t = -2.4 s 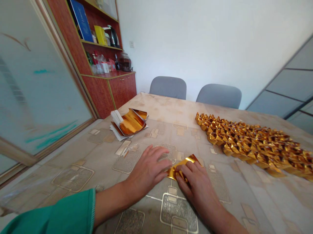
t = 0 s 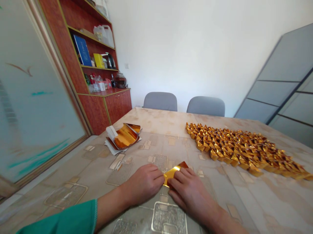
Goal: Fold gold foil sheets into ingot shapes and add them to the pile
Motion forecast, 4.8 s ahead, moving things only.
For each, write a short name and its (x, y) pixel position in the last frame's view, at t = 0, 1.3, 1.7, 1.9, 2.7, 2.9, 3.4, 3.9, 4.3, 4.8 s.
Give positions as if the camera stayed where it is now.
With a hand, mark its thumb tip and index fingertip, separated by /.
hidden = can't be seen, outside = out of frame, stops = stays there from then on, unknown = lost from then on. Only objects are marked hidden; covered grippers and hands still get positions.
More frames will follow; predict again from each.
folded gold foil sheet: (173, 174) (170, 171) (173, 170) (175, 184) (164, 182) (161, 186) (160, 185) (163, 180) (165, 182) (166, 181)
left hand: (164, 180)/(160, 185) (162, 171)/(166, 169) (158, 165)/(162, 168) (157, 164)/(161, 170) (161, 198)/(161, 195) (156, 210)/(154, 212) (150, 206)/(150, 209) (160, 204)/(161, 203) (159, 210)/(161, 208) (164, 195)/(162, 199)
right hand: (169, 187)/(171, 189) (178, 174)/(178, 181) (178, 175)/(176, 173) (181, 182)/(178, 184) (172, 199)/(165, 199) (167, 200)/(167, 201) (164, 188)/(166, 194) (163, 188)/(166, 190) (170, 188)/(172, 183) (170, 187)/(165, 173)

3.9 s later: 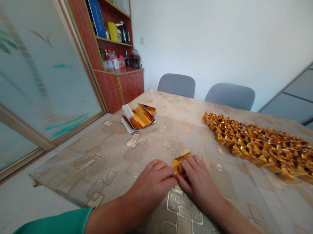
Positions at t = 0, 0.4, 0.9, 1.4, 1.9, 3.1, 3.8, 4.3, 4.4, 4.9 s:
folded gold foil sheet: (178, 166) (180, 168) (182, 167) (180, 170) (178, 171) (190, 182) (187, 176) stops
left hand: (176, 188)/(176, 187) (173, 193)/(176, 191) (179, 180)/(176, 183) (175, 180)/(181, 167) (173, 178)/(183, 164) (184, 186)/(180, 187) (178, 187)/(185, 187) (176, 187)/(186, 184) (175, 188)/(185, 184) (176, 186)/(190, 187)
right hand: (178, 173)/(180, 176) (184, 175)/(187, 171) (185, 173)/(181, 159) (184, 173)/(182, 159) (184, 156)/(182, 158) (200, 190)/(195, 196) (193, 173)/(192, 177) (190, 170)/(191, 175) (190, 170)/(191, 175) (189, 171)/(191, 172)

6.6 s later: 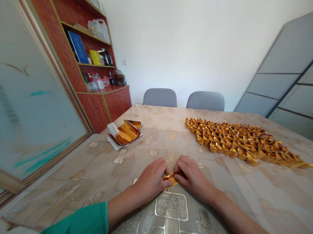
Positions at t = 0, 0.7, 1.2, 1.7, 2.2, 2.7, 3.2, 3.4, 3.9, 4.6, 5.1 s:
folded gold foil sheet: (171, 180) (172, 161) (178, 158) (171, 157) (169, 156) (167, 154) (170, 158) (171, 158) (171, 155) stops
left hand: (169, 181)/(168, 178) (170, 160)/(167, 154) (179, 159)/(175, 159) (173, 156)/(169, 157) (170, 153)/(166, 154) (166, 151)/(164, 153) (170, 155)/(166, 156) (171, 157)/(167, 157) (171, 156)/(167, 157) (173, 158)/(170, 158) (174, 157)/(172, 155)
right hand: (177, 174)/(177, 175) (193, 148)/(187, 148) (176, 155)/(177, 158) (175, 156)/(175, 162) (173, 158)/(177, 163) (176, 163)/(173, 152) (177, 167)/(171, 166) (176, 170)/(173, 168) (174, 172)/(171, 171) (174, 159)/(176, 165) (173, 160)/(175, 166)

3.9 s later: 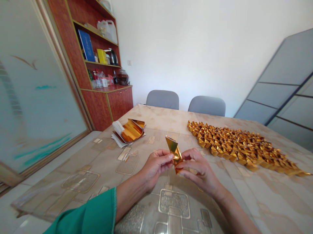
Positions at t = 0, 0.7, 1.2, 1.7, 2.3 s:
right hand: (179, 171)/(176, 170) (179, 159)/(180, 164) (177, 160)/(179, 165) (177, 161)/(179, 164) (180, 158)/(182, 158)

